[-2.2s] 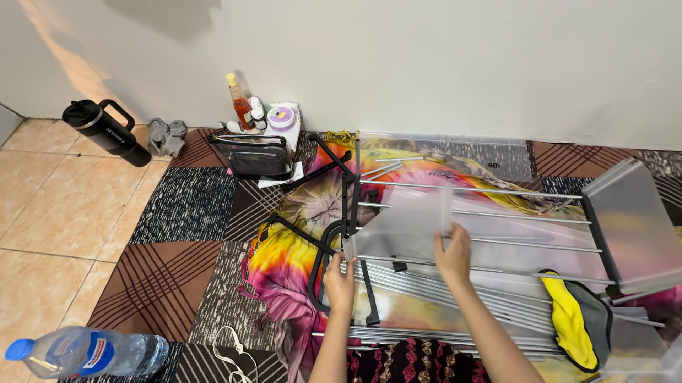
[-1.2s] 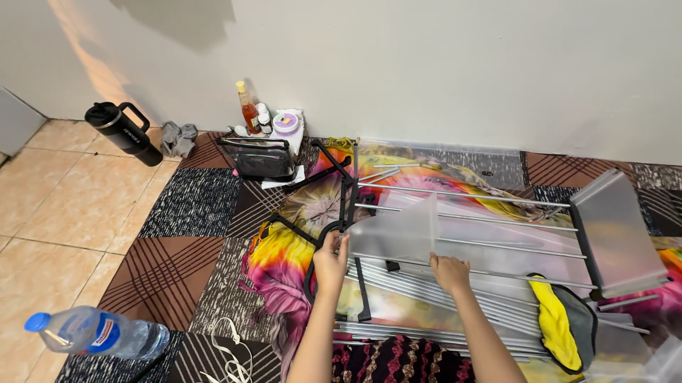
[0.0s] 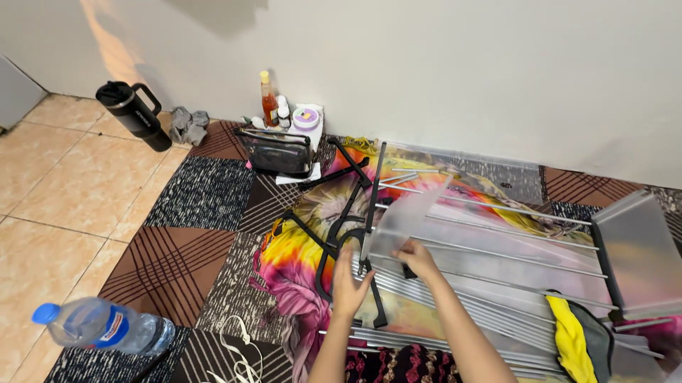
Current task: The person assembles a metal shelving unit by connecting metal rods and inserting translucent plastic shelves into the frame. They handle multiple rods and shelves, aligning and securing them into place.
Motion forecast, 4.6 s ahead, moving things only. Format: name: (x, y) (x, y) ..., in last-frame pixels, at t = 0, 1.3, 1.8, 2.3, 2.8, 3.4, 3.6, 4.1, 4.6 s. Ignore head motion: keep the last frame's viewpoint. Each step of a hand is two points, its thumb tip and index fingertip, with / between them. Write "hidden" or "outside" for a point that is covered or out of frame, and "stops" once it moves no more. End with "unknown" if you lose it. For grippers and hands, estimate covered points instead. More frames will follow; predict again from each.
translucent plastic panel: (403, 219) (386, 197) (386, 196) (378, 194) (381, 192) (380, 206) (388, 205) (400, 208) (479, 274)
metal rod rack frame with end panel: (488, 250) (489, 244) (493, 242) (489, 240) (495, 244) (494, 247) (496, 246) (507, 239) (562, 251)
left hand: (373, 272)/(348, 249) (373, 264)/(367, 249) (369, 264)/(367, 249) (369, 265)/(366, 251) (372, 265)/(359, 251) (370, 259)/(366, 255) (374, 259)/(363, 250) (389, 275)/(381, 267) (465, 338)/(465, 331)
right hand: (395, 252)/(397, 247) (389, 252)/(391, 247) (366, 252)/(378, 246) (365, 248)/(378, 236) (399, 273)/(394, 255) (399, 274)/(389, 257) (398, 274)/(389, 256) (411, 270)/(412, 266) (512, 303)/(508, 307)

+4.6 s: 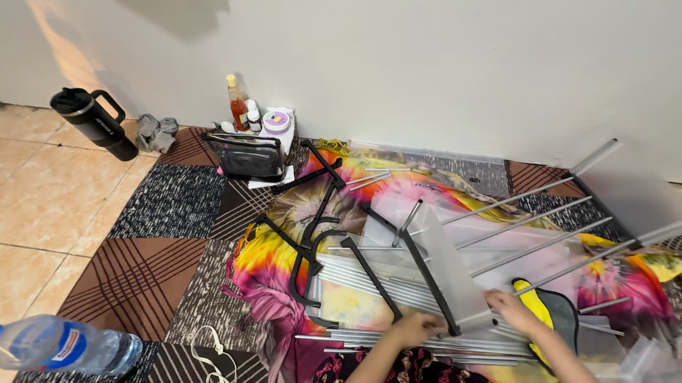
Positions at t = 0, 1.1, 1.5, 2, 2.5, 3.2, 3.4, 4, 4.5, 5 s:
translucent plastic panel: (450, 268) (456, 257) (455, 256) (461, 254) (463, 223) (480, 201) (478, 211) (468, 220) (456, 250) (489, 250)
metal rod rack frame with end panel: (522, 239) (516, 233) (510, 237) (506, 235) (513, 223) (523, 211) (524, 213) (527, 217) (529, 229) (523, 229)
left hand: (439, 332)/(439, 325) (416, 240)/(411, 225) (417, 246)/(417, 238) (450, 288)/(445, 307) (421, 257)/(422, 255) (452, 253)/(454, 258) (454, 258)/(455, 259) (445, 272)/(440, 266) (443, 292)/(435, 284) (443, 289)/(442, 288)
right hand: (481, 294)/(478, 297) (473, 209)/(474, 201) (493, 228)/(501, 211) (455, 305)/(474, 310) (460, 258)/(473, 254) (485, 239)/(488, 244) (495, 237)/(496, 248) (528, 248)/(517, 242) (460, 181)/(476, 177) (507, 198)/(521, 191)

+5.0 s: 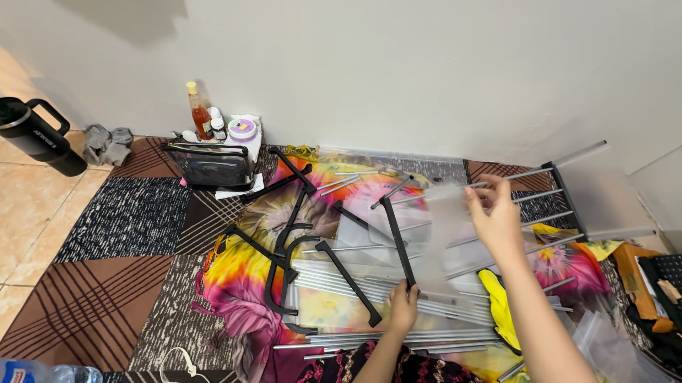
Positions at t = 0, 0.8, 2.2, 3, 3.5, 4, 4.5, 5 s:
translucent plastic panel: (458, 245) (419, 224) (451, 238) (452, 244) (453, 243) (433, 226) (435, 225) (484, 276)
metal rod rack frame with end panel: (485, 223) (472, 217) (483, 221) (486, 221) (485, 222) (473, 220) (476, 218) (471, 232)
left hand: (417, 286)/(415, 286) (407, 274)/(405, 279) (419, 289)/(412, 289) (421, 292)/(416, 293) (421, 292)/(416, 293) (387, 261)/(376, 245) (392, 187)/(392, 181) (411, 203)/(411, 194)
right hand: (472, 195)/(483, 188) (431, 254)/(435, 262) (456, 166)/(457, 164) (446, 167)/(447, 166) (452, 163)/(449, 164) (433, 165)/(434, 163) (435, 160)/(437, 158) (513, 190)/(507, 185)

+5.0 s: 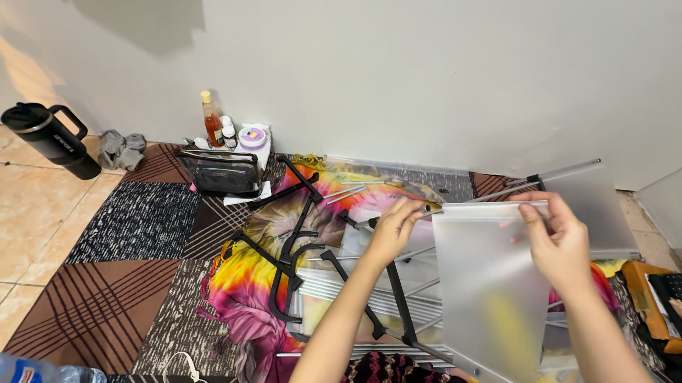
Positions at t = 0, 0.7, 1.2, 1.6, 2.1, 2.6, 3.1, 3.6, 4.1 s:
translucent plastic panel: (492, 289) (497, 297) (494, 294) (493, 297) (461, 301) (400, 257) (373, 252) (369, 244) (365, 249)
metal rod rack frame with end panel: (480, 245) (483, 250) (481, 248) (481, 251) (485, 249) (461, 242) (446, 239) (445, 232) (443, 230)
left hand: (420, 214)/(420, 204) (424, 222)/(429, 213) (424, 225)/(430, 216) (424, 228)/(431, 218) (398, 215)/(422, 198) (346, 208)/(353, 201) (343, 193)/(355, 196) (338, 190)/(349, 193) (336, 202)/(347, 214)
right hand: (523, 204)/(517, 198) (517, 202)/(509, 198) (508, 199)/(494, 199) (498, 212)/(497, 200) (434, 214)/(442, 195) (445, 305)/(436, 278) (390, 306)/(395, 303) (386, 296)/(391, 296) (381, 303)/(390, 309)

